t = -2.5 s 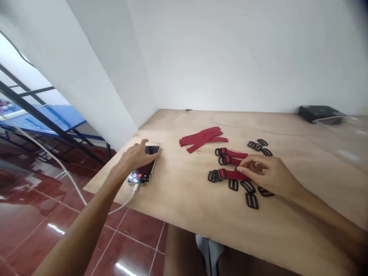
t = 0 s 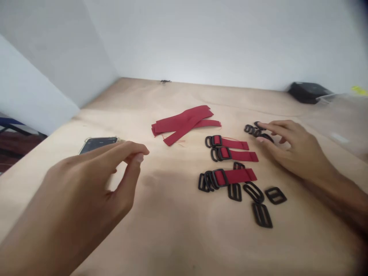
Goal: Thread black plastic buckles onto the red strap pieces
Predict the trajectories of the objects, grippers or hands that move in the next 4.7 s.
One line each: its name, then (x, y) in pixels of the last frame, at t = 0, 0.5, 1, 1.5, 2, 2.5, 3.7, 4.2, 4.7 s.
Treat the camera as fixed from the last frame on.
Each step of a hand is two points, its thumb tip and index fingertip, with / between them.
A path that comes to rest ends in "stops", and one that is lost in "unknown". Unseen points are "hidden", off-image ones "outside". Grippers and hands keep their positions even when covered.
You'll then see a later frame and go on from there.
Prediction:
red strap piece: (187, 127) (187, 127) (187, 127) (191, 118) (233, 145) (240, 149) (245, 149) (241, 147) (240, 147)
black plastic hook buckle: (257, 133) (259, 134) (261, 136) (261, 139) (263, 139) (258, 140) (276, 142) hidden hidden

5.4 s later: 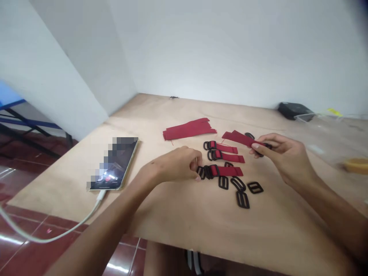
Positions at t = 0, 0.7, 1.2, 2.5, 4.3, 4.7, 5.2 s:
red strap piece: (243, 140) (239, 142) (237, 144) (235, 142) (229, 149) stops
black plastic hook buckle: (265, 146) (262, 148) (259, 150) (260, 152) hidden (257, 156) hidden
black plastic slider buckle: (201, 173) (214, 140) (205, 137) (214, 136) (220, 143) (225, 147) (230, 149)
left hand: (195, 176)/(196, 170) (219, 143)/(206, 145) (212, 136)/(201, 141) (221, 138)/(215, 132) (228, 151)/(221, 140) (235, 154)/(227, 144) (231, 145)/(225, 139)

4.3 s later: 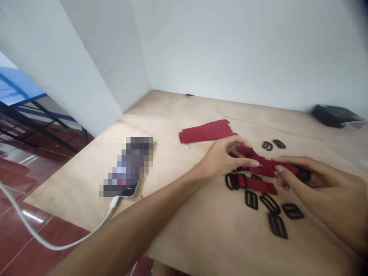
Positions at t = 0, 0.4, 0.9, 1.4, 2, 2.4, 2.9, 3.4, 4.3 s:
red strap piece: (265, 163) (264, 162) (262, 160) (291, 158) (280, 161) (279, 169) (281, 187) (275, 179) (283, 172)
black plastic slider buckle: (248, 153) (260, 159) (269, 163) (296, 162) (302, 164) (295, 173) (290, 187) (285, 181) (277, 170)
left hand: (264, 166)/(252, 150) (275, 171)/(261, 156) (270, 159)/(258, 149) (280, 148)/(288, 152) (285, 148)/(273, 151) (287, 171)/(270, 176) (290, 192)/(259, 186) (288, 179)/(258, 181) (295, 190)/(292, 165)

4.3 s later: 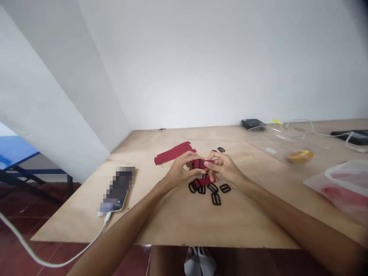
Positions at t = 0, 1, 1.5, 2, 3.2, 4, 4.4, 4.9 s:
red strap piece: (201, 164) (210, 175) (209, 177) (203, 173) (198, 166) stops
black plastic hook buckle: hidden (196, 175) (191, 174) (185, 173) hidden hidden hidden hidden
black plastic slider buckle: (197, 164) (202, 174) (198, 173) (193, 172) hidden hidden hidden hidden
red strap piece: hidden hidden hidden hidden (178, 153) (198, 153) (199, 158) (199, 159)
left hand: (205, 171)/(205, 159) (205, 181)/(206, 168) (204, 177)/(204, 170) (196, 179)/(199, 167) (184, 158)/(186, 157) (195, 153)/(196, 155) (196, 157)/(198, 158) (197, 159)/(200, 158)
right hand: (206, 161)/(210, 163) (115, 214)/(111, 204) (173, 160)/(167, 154) (225, 151)/(221, 147) (221, 154)/(217, 153) (215, 153)/(214, 151) (211, 157)/(210, 156) (210, 158)/(210, 157)

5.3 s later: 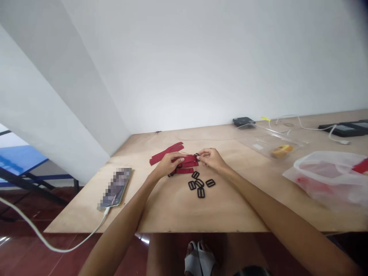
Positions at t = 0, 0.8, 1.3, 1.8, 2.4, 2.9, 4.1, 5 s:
red strap piece: (188, 159) (189, 155) (190, 158) (201, 147) (201, 145) (199, 145) (192, 151) (184, 153)
black plastic hook buckle: (197, 157) (202, 151) (205, 154) (217, 144) (217, 145) (216, 145) (208, 150) hidden
black plastic slider buckle: (195, 175) (195, 175) (195, 175) (195, 175) (192, 174) (184, 152) (183, 151) (196, 153)
left hand: (185, 158)/(189, 157) (183, 156)/(183, 153) (185, 158)/(185, 155) (191, 162)/(192, 156) (195, 178)/(192, 175) (186, 152)/(186, 150) (184, 153)/(183, 148) (174, 150)/(181, 151)
right hand: (196, 158)/(197, 157) (196, 155)/(198, 149) (195, 158)/(196, 155) (207, 147)/(209, 145) (206, 145)/(209, 144) (204, 146)/(208, 145) (197, 151)/(199, 150) (194, 158)/(194, 151)

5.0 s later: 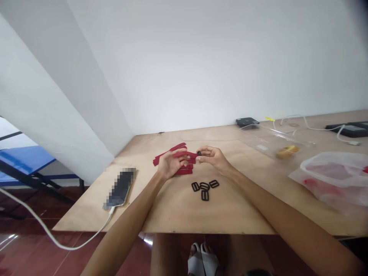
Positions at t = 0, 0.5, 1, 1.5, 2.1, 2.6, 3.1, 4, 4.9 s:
red strap piece: (187, 154) (191, 157) (193, 162) (193, 157) (192, 158) (190, 166) (192, 164) (185, 167) (185, 167)
black plastic slider buckle: (199, 153) (199, 154) (197, 161) (190, 160) (183, 159) (184, 162) (186, 164) hidden (175, 165)
left hand: (178, 151)/(184, 152) (189, 156)/(188, 159) (193, 163)/(192, 168) (192, 159)/(189, 163) (191, 162)/(187, 159) (188, 172)/(186, 171) (185, 165)/(186, 163) (186, 164)/(180, 169) (173, 156)/(172, 154)
right hand: (197, 159)/(197, 152) (196, 159)/(197, 152) (194, 170)/(192, 161) (193, 160)/(192, 157) (197, 158)/(200, 156) (198, 167)/(201, 167) (197, 163)/(200, 161) (215, 149)/(214, 151) (216, 156)/(215, 153)

